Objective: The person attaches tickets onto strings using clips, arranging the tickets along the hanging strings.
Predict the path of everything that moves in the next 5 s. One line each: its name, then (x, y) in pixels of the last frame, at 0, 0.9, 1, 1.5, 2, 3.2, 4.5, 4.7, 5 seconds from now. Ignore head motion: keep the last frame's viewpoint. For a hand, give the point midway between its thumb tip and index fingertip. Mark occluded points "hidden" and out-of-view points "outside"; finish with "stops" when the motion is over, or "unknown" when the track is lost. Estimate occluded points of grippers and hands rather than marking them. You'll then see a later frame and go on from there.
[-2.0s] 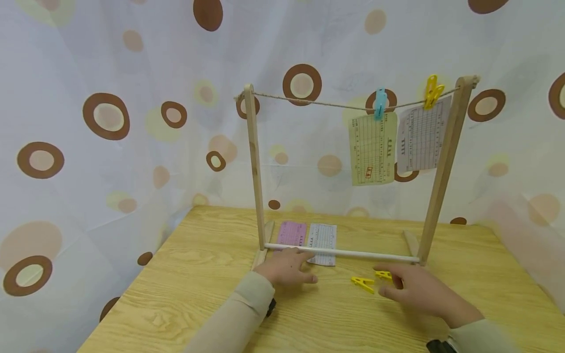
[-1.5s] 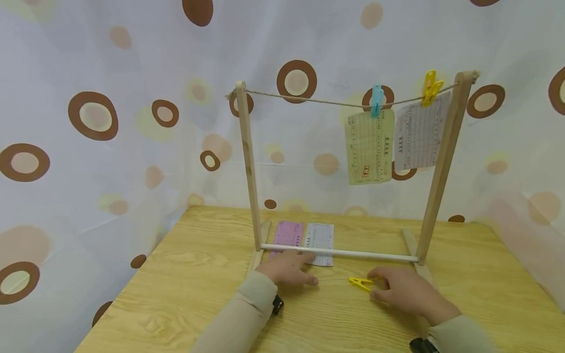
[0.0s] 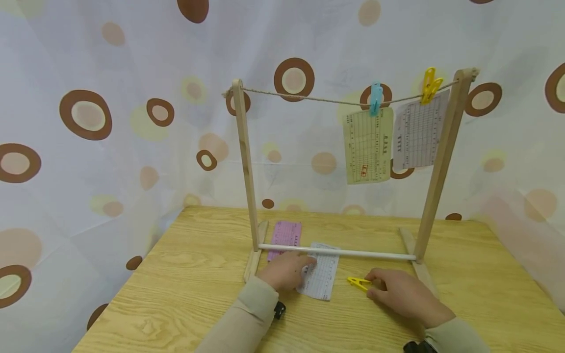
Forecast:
white paper ticket: (320, 272) (318, 294) (317, 294) (316, 297) (315, 299) (318, 317) (327, 278) (321, 265) (310, 262)
yellow clothespin: (358, 282) (359, 287) (359, 287) (360, 288) (360, 281) (359, 276) (366, 244) (368, 238) (369, 232)
left hand: (316, 268) (310, 285) (309, 282) (308, 274) (305, 275) (313, 285) (318, 254) (314, 247) (309, 236)
right hand: (367, 284) (369, 284) (367, 285) (368, 285) (368, 277) (364, 272) (373, 243) (375, 237) (377, 231)

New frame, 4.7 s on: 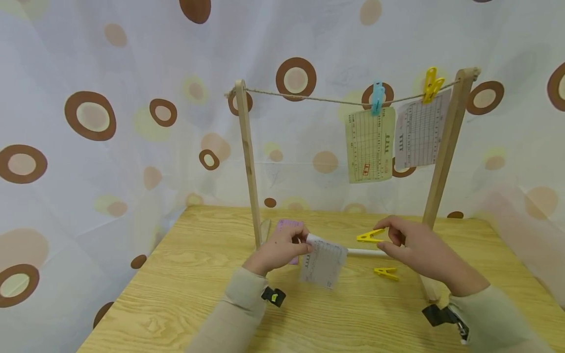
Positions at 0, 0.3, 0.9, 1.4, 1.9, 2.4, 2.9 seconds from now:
white paper ticket: (323, 263) (313, 260) (313, 255) (305, 227) (305, 214) (309, 201) (313, 186)
yellow clothespin: (370, 236) (371, 231) (373, 222) (373, 205) (371, 184) (369, 161) (361, 132)
left hand: (316, 245) (311, 235) (312, 218) (306, 206) (303, 192) (304, 175) (308, 158)
right hand: (377, 236) (379, 230) (381, 221) (383, 208) (380, 185) (380, 163) (373, 136)

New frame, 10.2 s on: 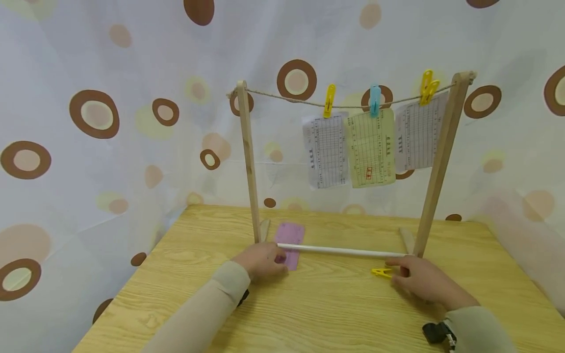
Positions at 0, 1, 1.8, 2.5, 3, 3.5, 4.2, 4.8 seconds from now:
pink paper ticket: (289, 245) (287, 256) (291, 268) (294, 289) (295, 290) (294, 290) (295, 291) (295, 282)
yellow clothespin: (383, 273) (383, 273) (383, 273) (383, 275) (381, 270) (380, 266) (377, 259) (380, 253)
right hand: (387, 268) (389, 270) (389, 272) (390, 272) (388, 266) (387, 263) (385, 259) (387, 253)

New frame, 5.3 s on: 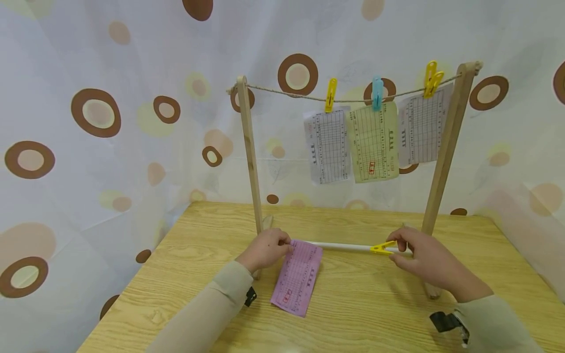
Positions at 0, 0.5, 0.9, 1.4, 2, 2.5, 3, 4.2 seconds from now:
pink paper ticket: (298, 277) (299, 274) (300, 271) (299, 267) (296, 252) (292, 237) (288, 224) (278, 179)
yellow clothespin: (384, 248) (384, 244) (380, 241) (374, 232) (368, 222) (364, 206) (358, 187) (329, 131)
left hand: (299, 246) (297, 243) (297, 241) (297, 238) (295, 231) (290, 218) (284, 206) (270, 162)
right hand: (388, 247) (387, 242) (385, 238) (381, 230) (375, 219) (373, 204) (367, 186) (341, 129)

